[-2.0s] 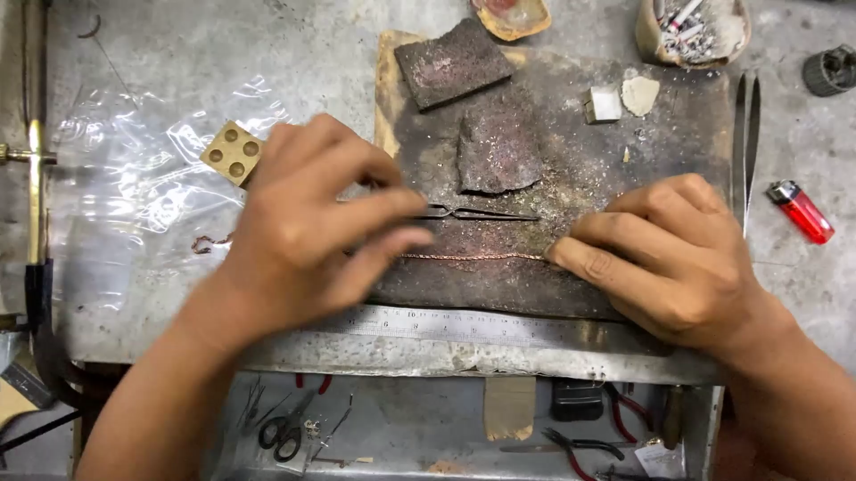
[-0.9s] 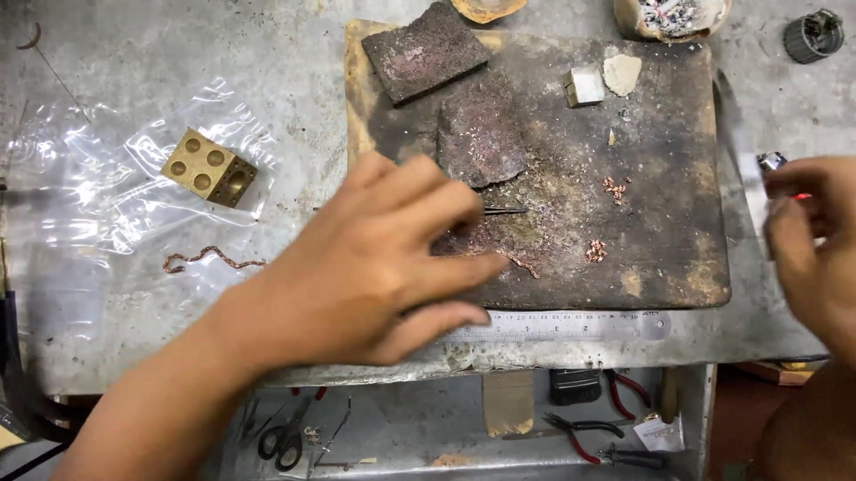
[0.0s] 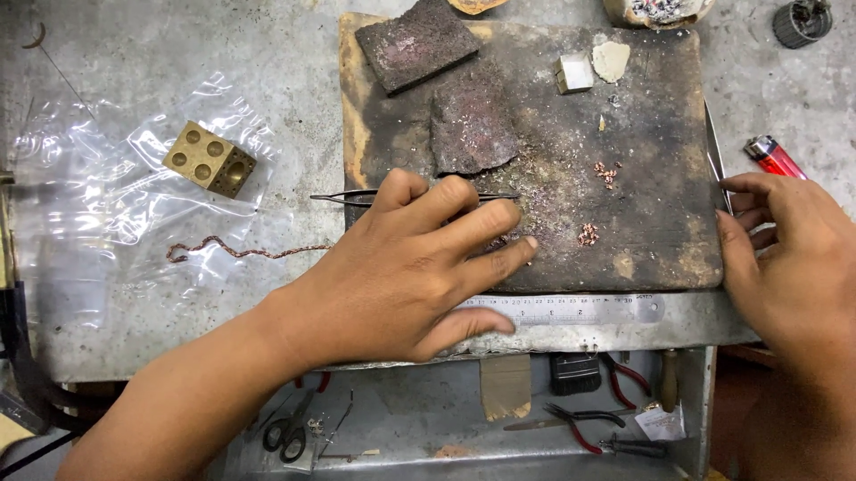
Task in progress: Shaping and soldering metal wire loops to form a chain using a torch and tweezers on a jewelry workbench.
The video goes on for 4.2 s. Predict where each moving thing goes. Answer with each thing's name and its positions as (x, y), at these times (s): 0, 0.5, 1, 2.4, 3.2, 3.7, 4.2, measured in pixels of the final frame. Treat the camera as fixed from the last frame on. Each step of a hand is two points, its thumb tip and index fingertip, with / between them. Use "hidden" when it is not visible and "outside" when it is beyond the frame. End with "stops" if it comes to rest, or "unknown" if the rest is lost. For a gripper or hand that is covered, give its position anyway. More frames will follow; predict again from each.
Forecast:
thin copper chain: (318, 249) (343, 248) (241, 330) outside outside outside outside
long steel tweezers: (718, 171) (722, 156) (736, 239) stops
left hand: (510, 332)/(522, 243) (470, 228)/(488, 253) (43, 405)/(63, 416) outside outside outside outside
right hand: (728, 218)/(732, 185) (731, 188)/(741, 182) (793, 224)/(788, 237) (590, 242)/(585, 242) outside outside (580, 441)/(569, 421)

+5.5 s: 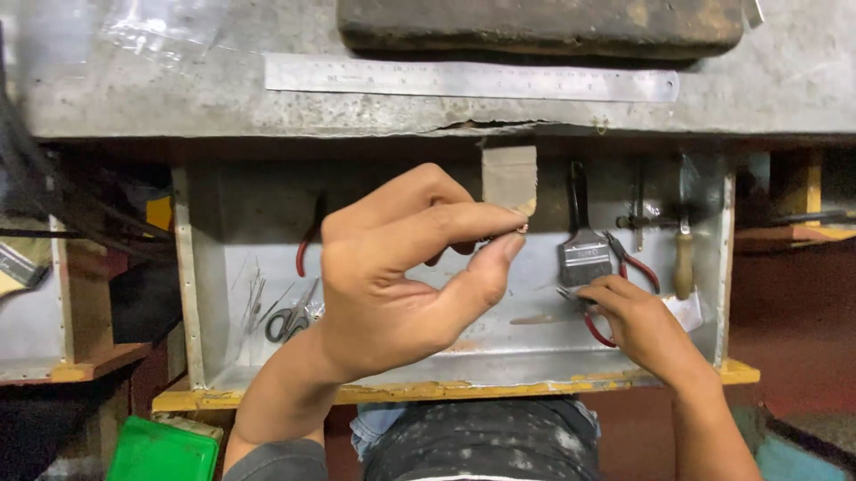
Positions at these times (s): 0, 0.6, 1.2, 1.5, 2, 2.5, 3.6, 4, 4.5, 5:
thin copper chain: (522, 230) (573, 232) (585, 225) (583, 225) (582, 242) (588, 257) (597, 248) (592, 270) (602, 241) (597, 249)
red and black handled pliers: (590, 309) (580, 227) (585, 240) (580, 241) (581, 258) (588, 277) (595, 258) (602, 282) (596, 251) (595, 257)
left hand: (511, 231)/(519, 213) (563, 237)/(575, 224) (577, 231)/(574, 221) (575, 232)/(570, 222) (568, 245)/(578, 233) (575, 258)/(582, 247) (586, 255)/(597, 236) (582, 272)/(597, 259) (591, 254)/(596, 238) (595, 260)/(591, 243)
right hand: (604, 310)/(578, 295) (584, 229)/(576, 199) (582, 223)/(569, 199) (576, 225)/(565, 202) (560, 246)/(556, 226) (553, 274)/(546, 251) (581, 238)/(579, 222) (567, 284)/(552, 266) (620, 241)/(589, 211) (618, 230)/(596, 213)

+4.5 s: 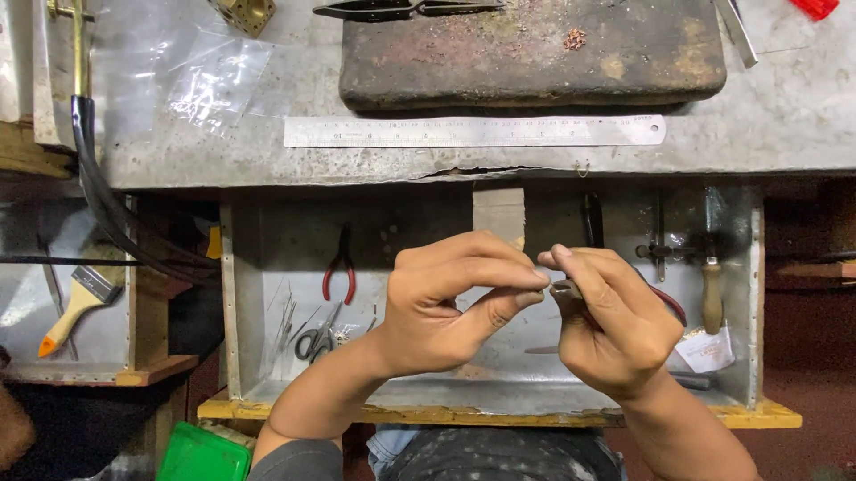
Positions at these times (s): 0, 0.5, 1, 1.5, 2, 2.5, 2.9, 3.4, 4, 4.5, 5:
thin copper chain: (547, 286) (545, 293) (536, 290) (539, 274) (538, 281) (548, 300) (561, 305) (559, 309) (559, 310) (539, 310) (536, 309)
red and black handled pliers: (570, 290) (571, 295) (568, 291) (569, 282) (569, 288) (622, 325) (617, 335) (616, 319) (617, 325) (626, 341) (625, 341)
left hand: (538, 298)/(541, 284) (544, 303)/(539, 287) (533, 289)/(533, 283) (539, 284)/(536, 267) (526, 284)/(537, 275) (538, 294)/(554, 296) (555, 306)/(559, 307) (560, 317)/(563, 301) (556, 306)/(563, 310) (554, 316)/(564, 319) (556, 318)/(566, 322)
right hand: (595, 280)/(557, 253) (594, 269)/(566, 255) (603, 263)/(570, 254) (596, 261)/(562, 247) (586, 262)/(567, 252) (584, 311)/(592, 293) (566, 304)/(572, 301) (581, 297)/(577, 304) (578, 297)/(578, 307) (571, 309)/(578, 316) (572, 307)/(578, 317)

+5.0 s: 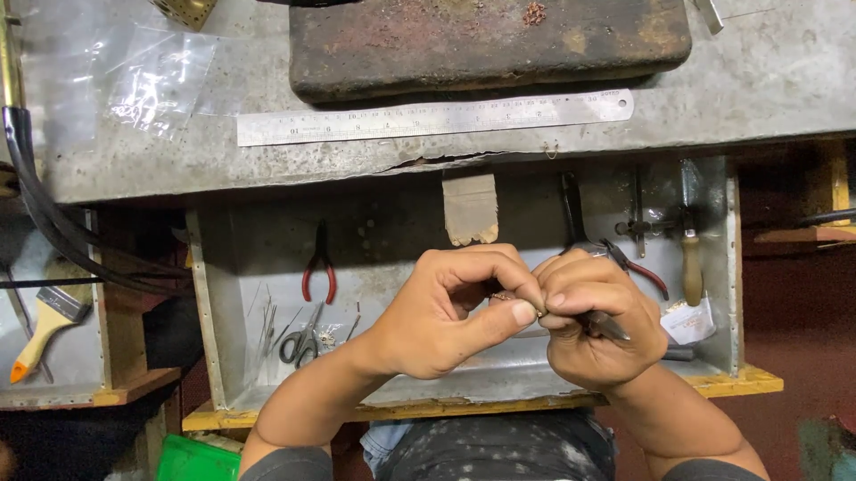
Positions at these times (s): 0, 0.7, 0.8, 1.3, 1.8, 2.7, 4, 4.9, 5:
thin copper chain: (512, 298) (513, 300) (513, 300) (532, 305) (505, 293) (350, 166) (336, 48) (328, 53) (328, 53)
red and black handled pliers: (603, 325) (603, 325) (603, 325) (599, 320) (592, 317) (735, 119) (522, 28) (603, 301) (603, 301)
left hand: (531, 308)/(542, 310) (531, 307)/(540, 311) (531, 306)/(539, 310) (531, 303)/(536, 309) (527, 299)/(534, 301) (277, 192)/(258, 173) outside outside outside
right hand: (550, 294)/(555, 303) (551, 302)/(554, 304) (548, 310)/(553, 304) (549, 311)/(551, 299) (545, 304)/(547, 294) (677, 86)/(663, 114) outside (653, 226)/(649, 206) (736, 92)/(732, 84)

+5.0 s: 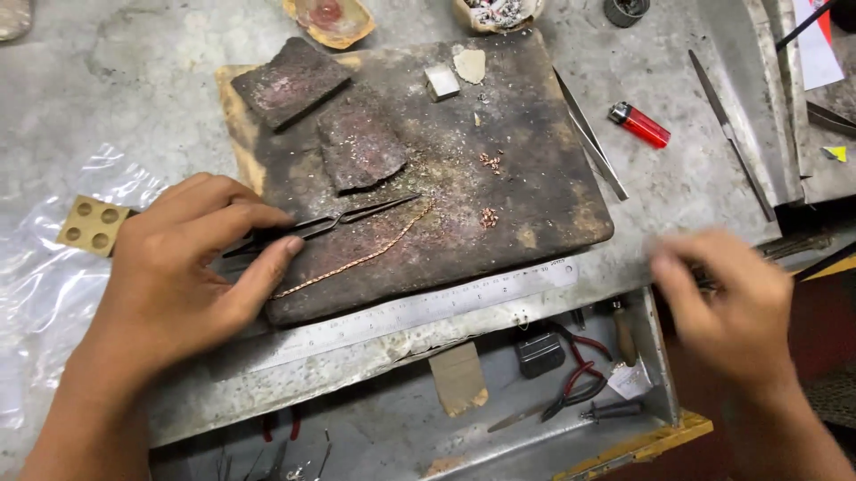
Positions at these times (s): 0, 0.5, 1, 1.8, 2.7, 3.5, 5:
long steel tweezers: (591, 135) (682, 101) (552, 80) (529, 109) (535, 160) (525, 164) (523, 158)
black cross-lock tweezers: (325, 222) (328, 224) (332, 225) (332, 227) (331, 230) (333, 232) (339, 235)
left hand: (293, 235)/(287, 228) (300, 243)/(291, 228) (299, 238)/(295, 226) (295, 229)/(291, 221) (283, 221)/(283, 220) (280, 223)/(283, 219) (286, 219)/(285, 218)
right hand: (656, 258)/(651, 249) (743, 87)/(721, 92) (528, 89)/(527, 102) (490, 112)/(500, 125) (531, 151)/(528, 164) (529, 161)/(552, 145) (527, 154)/(547, 141)

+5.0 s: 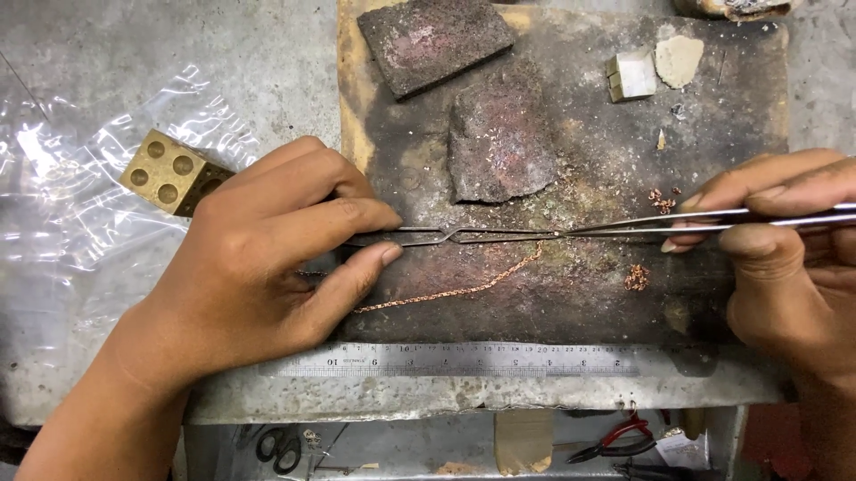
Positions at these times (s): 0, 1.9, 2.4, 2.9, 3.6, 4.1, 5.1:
long steel tweezers: (729, 222) hidden hidden hidden outside outside (778, 452)
black cross-lock tweezers: (431, 237) (425, 209) stops
red lighter: hidden hidden hidden (847, 205) (847, 205) (850, 214) (672, 390)
brass gas torch with black hose: hidden outside outside outside outside outside (164, 286)
left hand: (395, 238)/(391, 231) (142, 191)/(130, 222) outside/(18, 275) outside outside outside outside/(38, 302)

